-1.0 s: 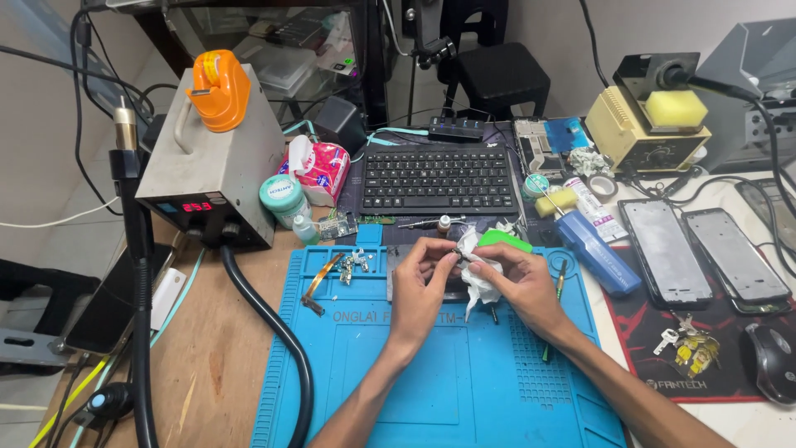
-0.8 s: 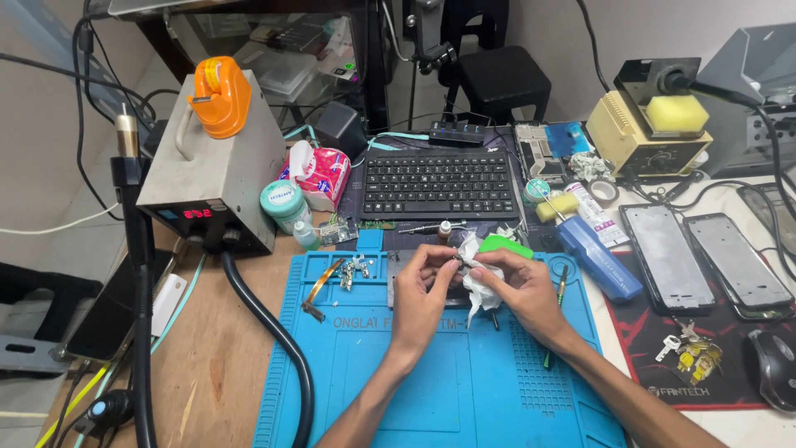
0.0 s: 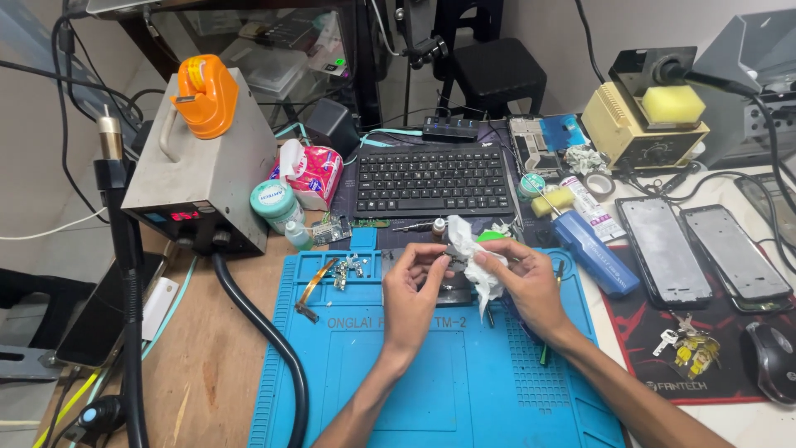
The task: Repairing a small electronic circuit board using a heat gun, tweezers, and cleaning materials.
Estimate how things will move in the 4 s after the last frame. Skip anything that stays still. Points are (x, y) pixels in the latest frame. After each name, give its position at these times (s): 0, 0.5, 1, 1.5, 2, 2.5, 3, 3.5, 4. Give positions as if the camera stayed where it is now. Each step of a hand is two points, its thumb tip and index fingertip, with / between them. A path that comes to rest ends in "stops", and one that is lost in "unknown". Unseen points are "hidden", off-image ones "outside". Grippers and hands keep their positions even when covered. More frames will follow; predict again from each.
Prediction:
crumpled white tissue: (475, 261) (480, 262) (480, 262) (472, 271) (472, 282) (470, 273) (473, 276) (470, 271) (475, 279)
left hand: (448, 258)/(450, 249) (452, 262)/(458, 251) (447, 259)/(452, 246) (453, 263)/(457, 251) (458, 264)/(465, 254) (450, 260)/(457, 250) (459, 266)/(463, 259) (454, 263)/(456, 254) (459, 266)/(461, 258)
right hand: (475, 257)/(476, 244) (481, 251)/(478, 241) (482, 250)/(479, 240) (464, 267)/(461, 254) (463, 272)/(461, 269) (457, 275)/(458, 264) (465, 271)/(468, 270) (458, 272)/(458, 252) (467, 270)/(469, 278)

